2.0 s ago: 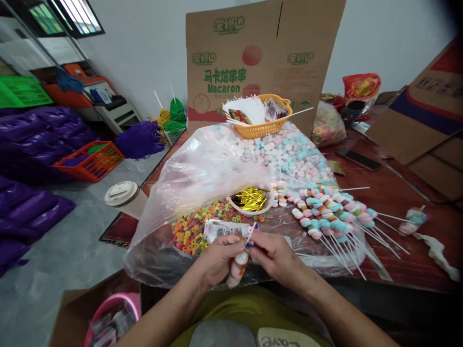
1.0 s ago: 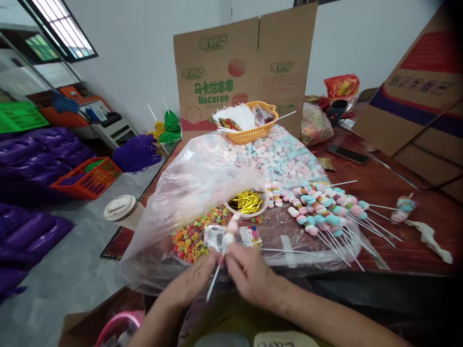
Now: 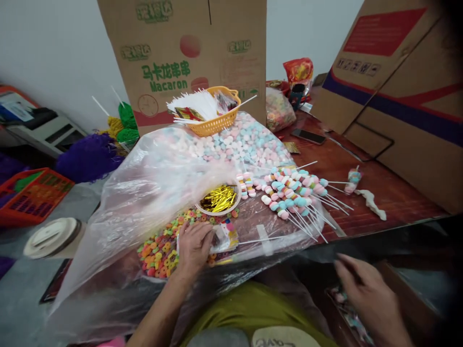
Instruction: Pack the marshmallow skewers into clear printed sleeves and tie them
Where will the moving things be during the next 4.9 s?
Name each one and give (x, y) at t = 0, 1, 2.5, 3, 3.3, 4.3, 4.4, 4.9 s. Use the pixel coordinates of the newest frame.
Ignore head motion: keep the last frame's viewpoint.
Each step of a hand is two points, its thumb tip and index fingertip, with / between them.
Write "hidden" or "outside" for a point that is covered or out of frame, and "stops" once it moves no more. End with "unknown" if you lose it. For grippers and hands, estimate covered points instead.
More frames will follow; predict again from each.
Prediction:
clear printed sleeve: (217, 237) (221, 233) (208, 236) (216, 235) (218, 234) (227, 234) stops
pastel marshmallow skewer: hidden hidden (265, 231) (265, 234) (264, 236) (267, 235) (269, 239) (268, 244)
left hand: (212, 232)/(215, 231) (225, 239)/(224, 233) (214, 244)/(218, 244) (219, 240)/(221, 240) (217, 238)/(220, 238) (217, 242)/(225, 237) (218, 242)/(226, 238) (221, 237)/(225, 235)
right hand: (340, 269)/(340, 263) (233, 232)/(232, 235) (307, 230)/(288, 227) (306, 235)/(292, 231) (303, 242)/(291, 239) (307, 248)/(295, 241) (309, 249)/(296, 242) (311, 247)/(294, 244)

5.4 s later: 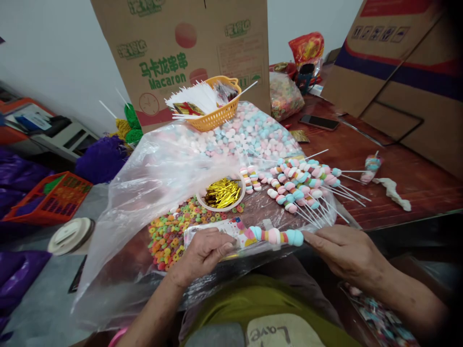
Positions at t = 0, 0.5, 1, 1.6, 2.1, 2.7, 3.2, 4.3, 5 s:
clear printed sleeve: (227, 232) (229, 234) (232, 244) (226, 242) (224, 260) (232, 249) (231, 249) (235, 253) (234, 249)
pastel marshmallow skewer: (272, 236) (273, 239) (261, 244) (245, 242) (243, 253) (241, 247) (240, 247) (244, 252) (244, 249)
left hand: (230, 247)/(235, 248) (229, 240)/(232, 242) (250, 269)/(243, 238) (234, 255)/(228, 234) (237, 297)/(234, 282) (248, 270)/(242, 241) (233, 245)/(234, 241) (247, 257)/(241, 252) (239, 261)/(233, 254)
right hand: (321, 241)/(301, 239) (322, 240)/(301, 237) (303, 245)/(291, 248) (277, 241)/(275, 248) (281, 246)/(270, 244) (270, 250)/(263, 253) (264, 251)/(261, 255) (263, 255)/(265, 264) (281, 251)/(276, 255)

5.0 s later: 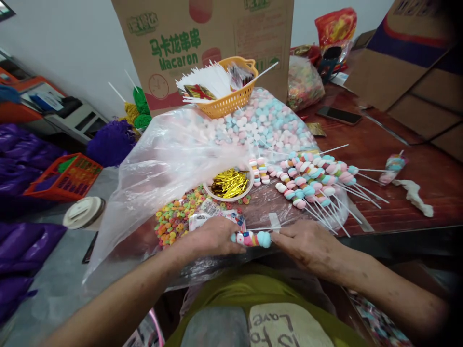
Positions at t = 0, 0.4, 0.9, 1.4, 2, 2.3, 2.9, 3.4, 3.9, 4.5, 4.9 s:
clear printed sleeve: (239, 238) (238, 234) (243, 241) (241, 233) (244, 244) (246, 236) (235, 243) (228, 245) (242, 272) (231, 257) (232, 248)
pastel marshmallow skewer: (248, 239) (253, 235) (250, 241) (250, 234) (252, 244) (255, 236) (240, 241) (239, 247) (253, 276) (246, 259) (243, 248)
left hand: (243, 250)/(237, 243) (247, 247)/(223, 238) (254, 250)/(244, 244) (245, 238)/(233, 229) (258, 259)/(248, 250) (244, 234)/(242, 232) (247, 266)/(247, 229) (231, 252)/(229, 244) (253, 301)/(250, 281) (237, 268)/(235, 259) (248, 266)/(239, 242)
right hand: (287, 244)/(281, 248) (287, 242)/(289, 253) (282, 248)/(281, 255) (285, 241)/(288, 251) (286, 244)/(290, 254) (286, 243)/(293, 254) (271, 239)/(265, 243) (276, 256)/(275, 263) (301, 291)/(295, 294) (286, 264)/(284, 271) (276, 256)/(268, 261)

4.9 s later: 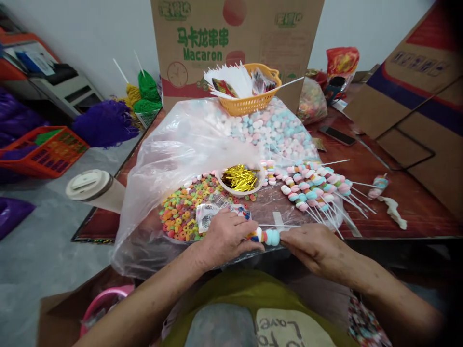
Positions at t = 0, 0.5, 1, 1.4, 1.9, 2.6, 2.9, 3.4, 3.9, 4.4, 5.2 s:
clear printed sleeve: (248, 235) (246, 242) (245, 249) (247, 247) (238, 223) (234, 220) (231, 223) (241, 227) (242, 229) (243, 229) (232, 222)
pastel marshmallow skewer: (258, 236) (258, 240) (260, 246) (259, 245) (255, 226) (249, 225) (250, 230) (248, 230) (251, 232) (252, 230) (247, 224)
left hand: (265, 251)/(254, 231) (253, 238)/(256, 237) (247, 241)/(253, 251) (256, 236)/(254, 241) (244, 228)/(244, 225) (242, 231)/(243, 236) (245, 240)/(244, 240) (244, 236)/(241, 226) (248, 237)/(249, 227) (250, 236)/(251, 227) (239, 229)/(238, 234)
right hand: (290, 244)/(281, 249) (296, 243)/(286, 245) (300, 248)/(290, 251) (297, 247)/(287, 251) (289, 236)/(278, 235) (275, 240)/(266, 234) (276, 241)/(267, 237) (272, 241)/(255, 228) (275, 247)/(251, 232) (276, 243)/(250, 230) (285, 243)/(280, 247)

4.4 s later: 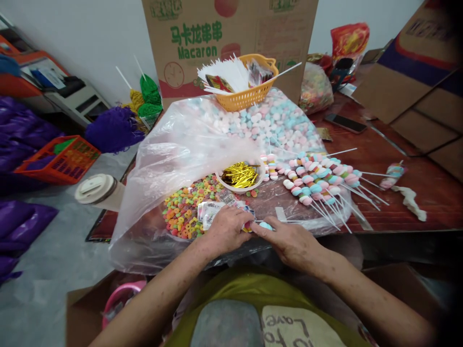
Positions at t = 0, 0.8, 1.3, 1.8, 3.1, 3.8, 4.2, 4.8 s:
clear printed sleeve: (243, 226) (231, 219) (225, 219) (224, 223) (238, 229) (243, 240) (245, 233) (242, 229)
pastel marshmallow skewer: (252, 227) (246, 220) (233, 226) (229, 226) (242, 229) (250, 239) (253, 233) (247, 228)
left hand: (251, 232)/(251, 223) (237, 225)/(237, 231) (227, 227)/(227, 232) (227, 235)/(230, 239) (250, 243)/(241, 229) (262, 268)/(252, 259) (254, 239)/(253, 238) (242, 239)/(241, 238)
right hand: (278, 238)/(250, 226) (285, 238)/(281, 243) (269, 250)/(260, 250) (263, 248)/(253, 244) (278, 234)/(275, 241) (292, 232)/(292, 241) (284, 234)/(283, 242) (278, 224)/(288, 236)

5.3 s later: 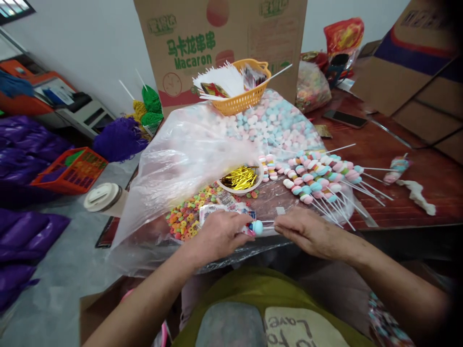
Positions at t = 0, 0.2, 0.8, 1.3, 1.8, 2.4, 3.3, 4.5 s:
clear printed sleeve: (243, 230) (239, 242) (242, 231) (241, 229) (239, 221) (238, 227) (243, 233) (248, 231)
pastel marshmallow skewer: (248, 229) (245, 239) (249, 231) (247, 227) (243, 222) (243, 227) (247, 233) (250, 230)
left hand: (251, 238)/(251, 226) (249, 234)/(246, 246) (252, 225)/(253, 231) (246, 222)/(249, 225) (238, 228)/(240, 212) (245, 236)/(236, 232) (261, 249)/(260, 236) (253, 237)/(255, 244)
right hand: (279, 228)/(288, 239) (281, 232)/(292, 241) (275, 231)/(285, 241) (277, 229)/(286, 240) (272, 225)/(286, 237) (273, 226)/(289, 234) (271, 229)/(275, 238) (265, 228)/(273, 236)

